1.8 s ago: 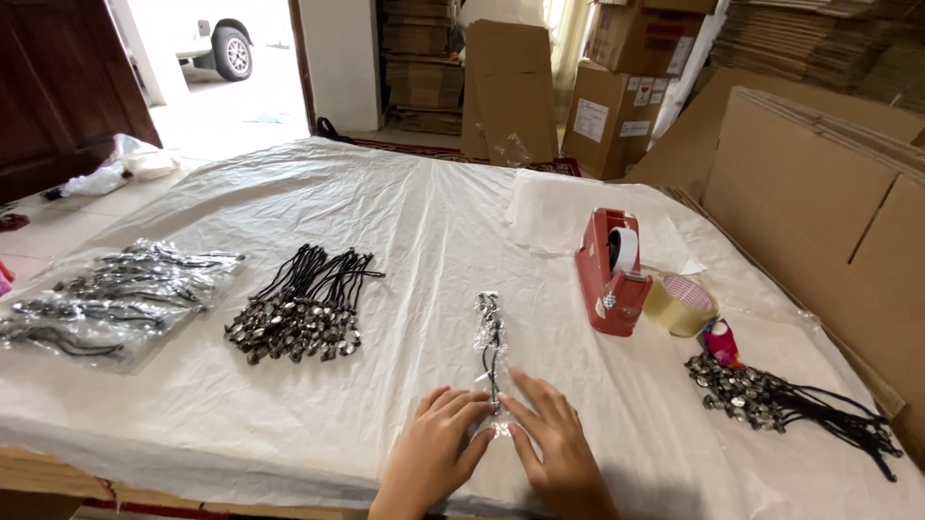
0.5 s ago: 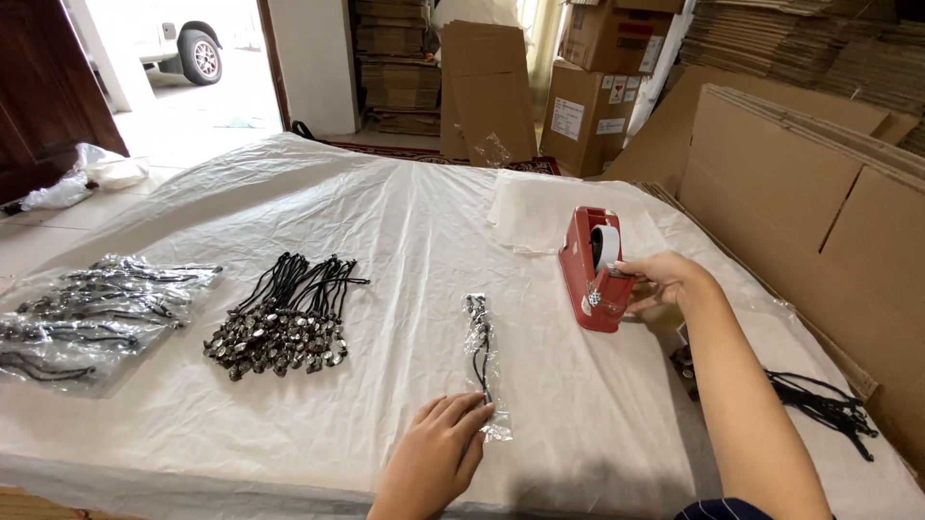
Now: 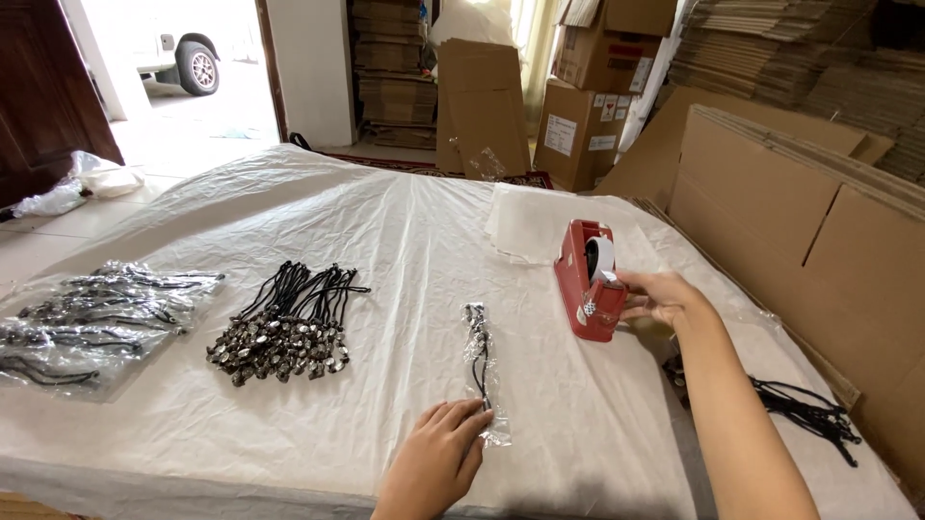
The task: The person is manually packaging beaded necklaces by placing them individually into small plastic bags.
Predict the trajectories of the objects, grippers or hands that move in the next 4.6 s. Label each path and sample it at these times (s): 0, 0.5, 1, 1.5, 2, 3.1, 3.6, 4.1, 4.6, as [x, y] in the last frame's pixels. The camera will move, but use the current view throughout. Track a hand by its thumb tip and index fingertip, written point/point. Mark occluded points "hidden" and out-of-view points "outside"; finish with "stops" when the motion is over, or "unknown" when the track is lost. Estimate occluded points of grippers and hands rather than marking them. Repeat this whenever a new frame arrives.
right hand: [613, 275]/[617, 282] [620, 276]/[619, 280] [625, 282]/[619, 288] [618, 284]/[616, 302] [616, 279]/[606, 293] [616, 281]/[608, 289] [614, 285]/[607, 289] [615, 287]/[603, 298] [613, 287]/[602, 296]

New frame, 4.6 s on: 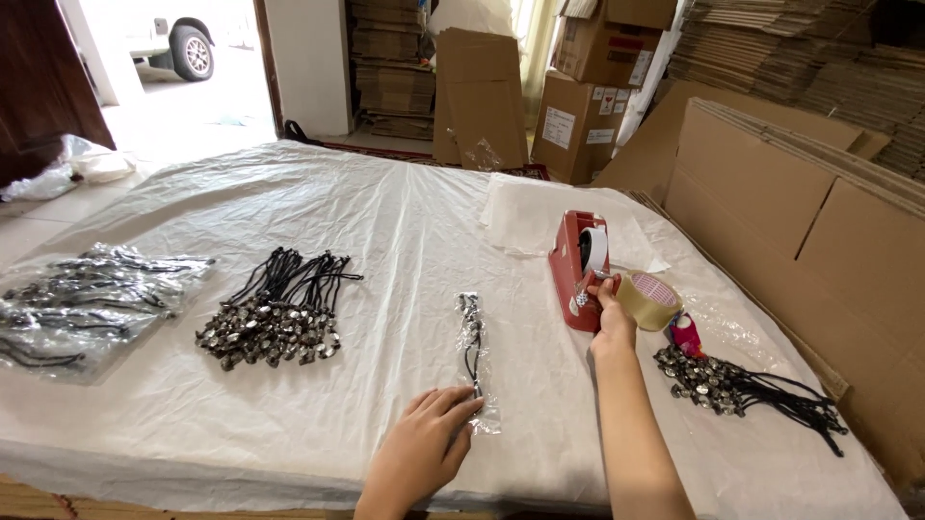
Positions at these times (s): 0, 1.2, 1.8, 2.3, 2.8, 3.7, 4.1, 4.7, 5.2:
left hand: [468, 426]/[482, 402] [467, 424]/[481, 399] [461, 395]/[455, 393] [462, 395]/[453, 399] [462, 399]/[454, 398] [478, 416]/[483, 408] stops
right hand: [605, 276]/[595, 286] [609, 274]/[584, 276] [488, 348]/[450, 397] [485, 368]/[450, 407] [462, 396]/[459, 384] [483, 364]/[477, 354] [482, 369]/[481, 376] [478, 375]/[482, 384] [478, 377]/[483, 386]

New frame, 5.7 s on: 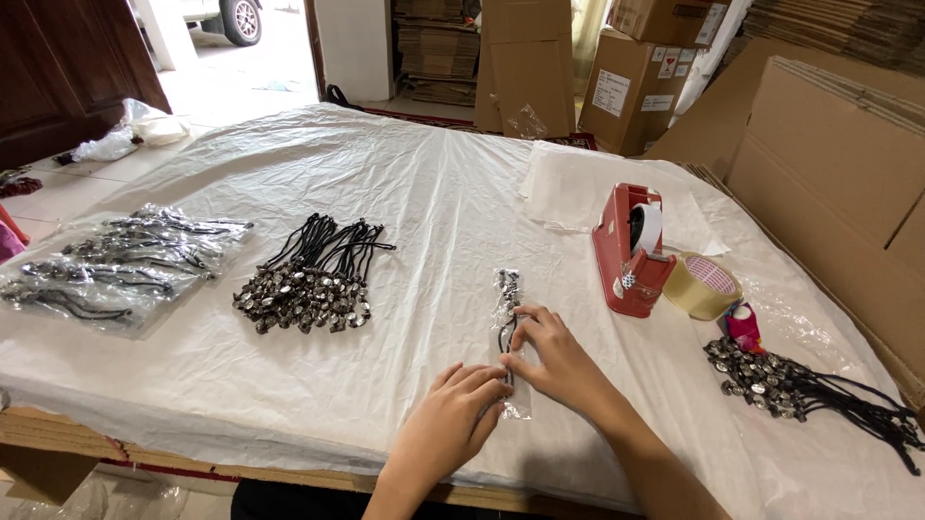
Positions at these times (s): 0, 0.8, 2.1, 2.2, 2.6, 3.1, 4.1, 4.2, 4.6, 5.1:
beaded necklace in clear plastic bag: [509, 339] [506, 342] [461, 350] [464, 352] [466, 376] [464, 401] [77, 295] [81, 294] [78, 302] [84, 296]
left hand: [502, 405]/[510, 395] [537, 461]/[512, 376] [396, 356]/[409, 334] [398, 366]/[413, 350] [416, 387]/[420, 390] [477, 396]/[494, 331] [145, 264]/[111, 252] [136, 256]/[109, 251] [148, 256]/[118, 244] [242, 234]/[233, 217]
right hand: [504, 358]/[518, 354] [521, 328]/[514, 330] [521, 340]/[520, 318] [522, 342]/[520, 317] [521, 350]/[515, 328] [519, 340]/[516, 310] [524, 343]/[514, 329] [522, 342]/[514, 328] [518, 342]/[509, 331] [510, 352]/[500, 343]

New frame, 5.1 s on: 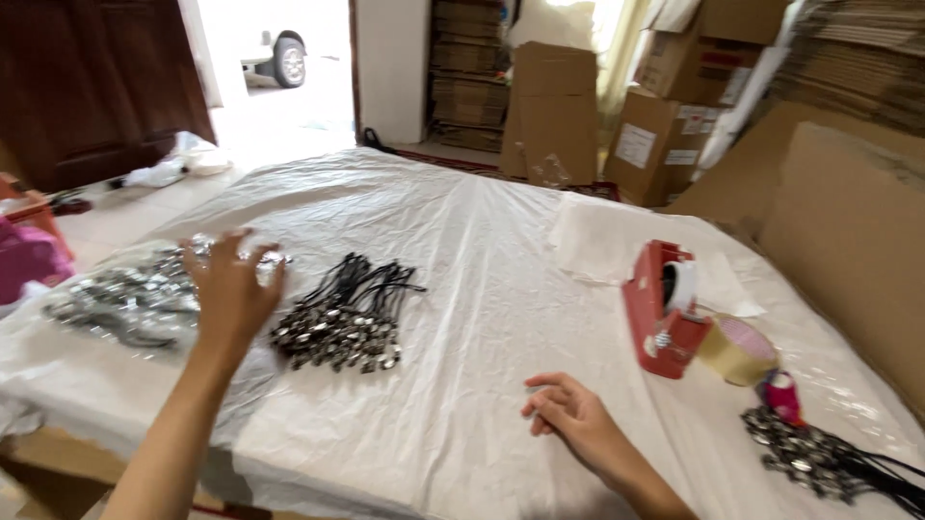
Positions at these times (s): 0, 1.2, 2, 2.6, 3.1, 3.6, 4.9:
empty clear plastic bag: hidden [808, 380] [754, 348] [538, 376] [526, 356] [537, 351] [519, 360]
left hand: [285, 265]/[279, 248] [382, 303]/[358, 286] [423, 284]/[394, 247] [500, 381]/[513, 339] [470, 328]/[471, 333] [472, 333]/[466, 332] [453, 310]/[447, 286]
right hand: [536, 399]/[527, 388] [822, 397]/[839, 366] [755, 340]/[760, 325] [578, 385]/[570, 370] [586, 374]/[590, 363] [615, 356]/[615, 349] [596, 362]/[596, 358]

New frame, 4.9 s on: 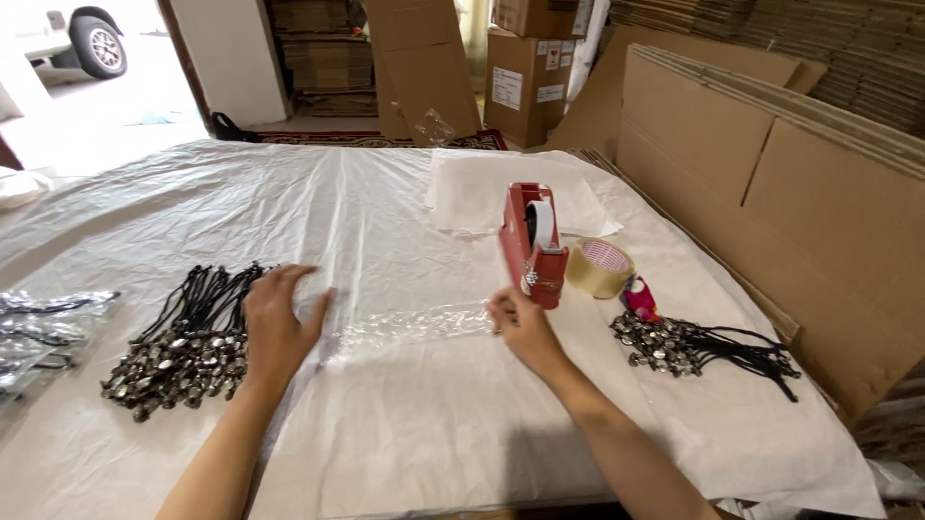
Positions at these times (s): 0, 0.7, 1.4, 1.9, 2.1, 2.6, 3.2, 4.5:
empty clear plastic bag: [416, 325] [428, 280] [374, 337] [417, 366] [411, 382] [430, 367] [387, 402] [377, 372]
left hand: [329, 294]/[314, 270] [331, 300]/[328, 297] [387, 342]/[377, 344] [448, 450]/[469, 382] [436, 368]/[442, 330] [442, 370]/[443, 351] [409, 335]/[414, 311] [435, 273]/[399, 256]
right hand: [489, 306]/[489, 302] [544, 275]/[539, 262] [500, 285]/[476, 277] [526, 273]/[464, 288] [512, 275]/[476, 276] [458, 347]/[446, 320] [420, 408]/[407, 358] [431, 460]/[416, 429]

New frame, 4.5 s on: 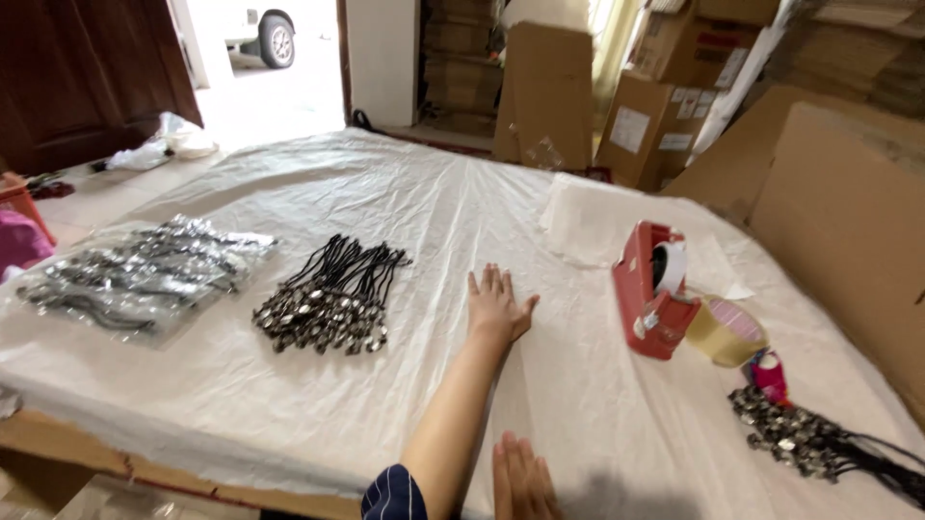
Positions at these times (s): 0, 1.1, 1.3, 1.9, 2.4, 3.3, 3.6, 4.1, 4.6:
empty clear plastic bag: [502, 373] [511, 390] stops
black cord necklace with silver beads: hidden [294, 294] [297, 291] [497, 335] [513, 327] [496, 297] [495, 294] [496, 305] [502, 329]
left hand: [537, 294]/[504, 269] [305, 313]/[308, 299] [306, 286]/[307, 274] [511, 260]/[508, 224] [468, 301]/[468, 271] [442, 270]/[435, 264] [434, 262]/[430, 261] [443, 266]/[436, 264] [502, 294]/[495, 284]
right hand: [508, 480]/[497, 444] [469, 498]/[490, 422] [491, 479]/[499, 409] [501, 351]/[477, 304] [549, 317]/[546, 314] [563, 318]/[562, 315] [565, 317]/[565, 318] [563, 326]/[560, 325] [501, 339]/[522, 280]

